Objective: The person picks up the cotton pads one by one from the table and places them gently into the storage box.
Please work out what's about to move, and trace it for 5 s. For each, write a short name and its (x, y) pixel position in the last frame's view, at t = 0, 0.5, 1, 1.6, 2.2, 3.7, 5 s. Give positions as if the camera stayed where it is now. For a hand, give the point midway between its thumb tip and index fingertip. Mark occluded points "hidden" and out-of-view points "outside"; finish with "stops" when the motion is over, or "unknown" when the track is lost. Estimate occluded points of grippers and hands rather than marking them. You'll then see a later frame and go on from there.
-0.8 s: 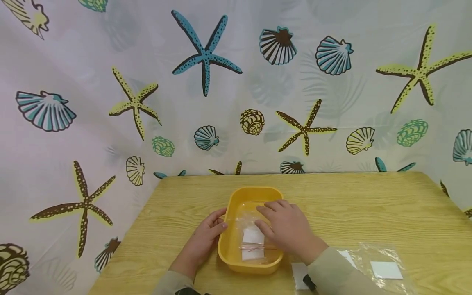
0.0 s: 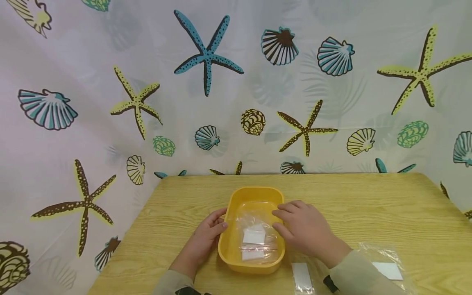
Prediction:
cotton pad in clear bag: (302, 275) (302, 275) (302, 275) (302, 275) (306, 269) (304, 233) (258, 216)
right hand: (257, 211) (267, 217) (282, 237) (285, 261) (288, 257) (288, 228) (247, 212)

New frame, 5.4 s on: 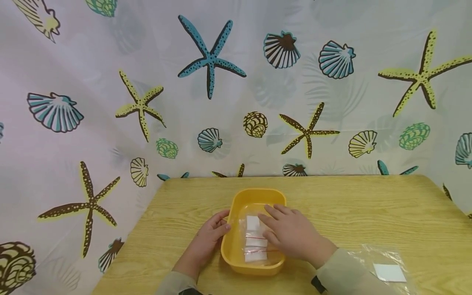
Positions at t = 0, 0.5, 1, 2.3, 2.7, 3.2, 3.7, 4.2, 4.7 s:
right hand: (246, 216) (251, 218) (261, 218) (301, 240) (309, 249) (323, 261) (323, 268) (322, 263) (322, 259)

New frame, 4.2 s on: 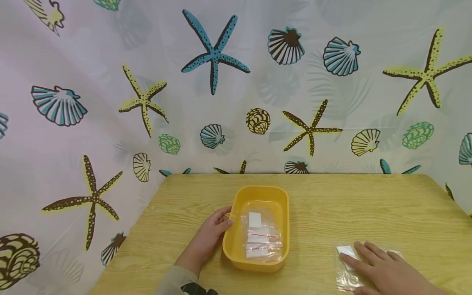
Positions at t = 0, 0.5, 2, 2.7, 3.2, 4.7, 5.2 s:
cotton pad in clear bag: (349, 260) (348, 257) (315, 223) (287, 218) (271, 216) (263, 220) (263, 220)
right hand: (322, 260) (323, 256) (296, 220) (272, 213) (259, 212) (266, 219) (287, 223)

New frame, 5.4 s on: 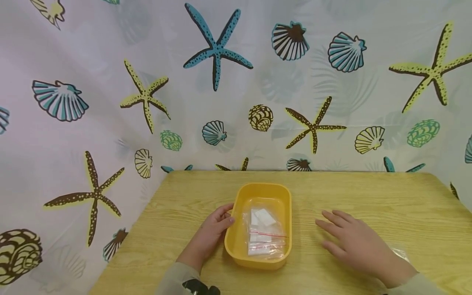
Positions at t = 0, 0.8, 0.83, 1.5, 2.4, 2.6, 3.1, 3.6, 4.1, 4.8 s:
cotton pad in clear bag: (400, 256) (400, 256) (400, 256) (400, 256) (400, 256) (394, 274) (395, 270) (394, 271) (395, 264) (380, 248)
right hand: (297, 224) (329, 237) (330, 237) (361, 249) (357, 255) (357, 253) (356, 252) (355, 250) (359, 245) (348, 235)

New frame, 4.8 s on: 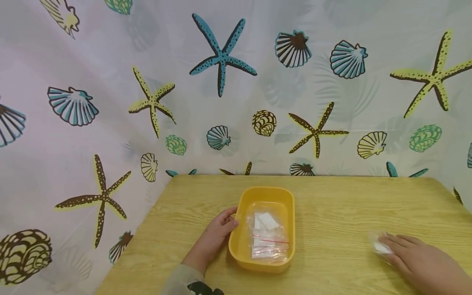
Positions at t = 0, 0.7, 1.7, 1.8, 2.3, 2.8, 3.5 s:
cotton pad in clear bag: (383, 247) (350, 236) (302, 221) (300, 220) (285, 219) (274, 215) (266, 207)
right hand: (352, 239) (324, 226) (283, 212) (281, 212) (269, 210) (260, 208) (253, 202)

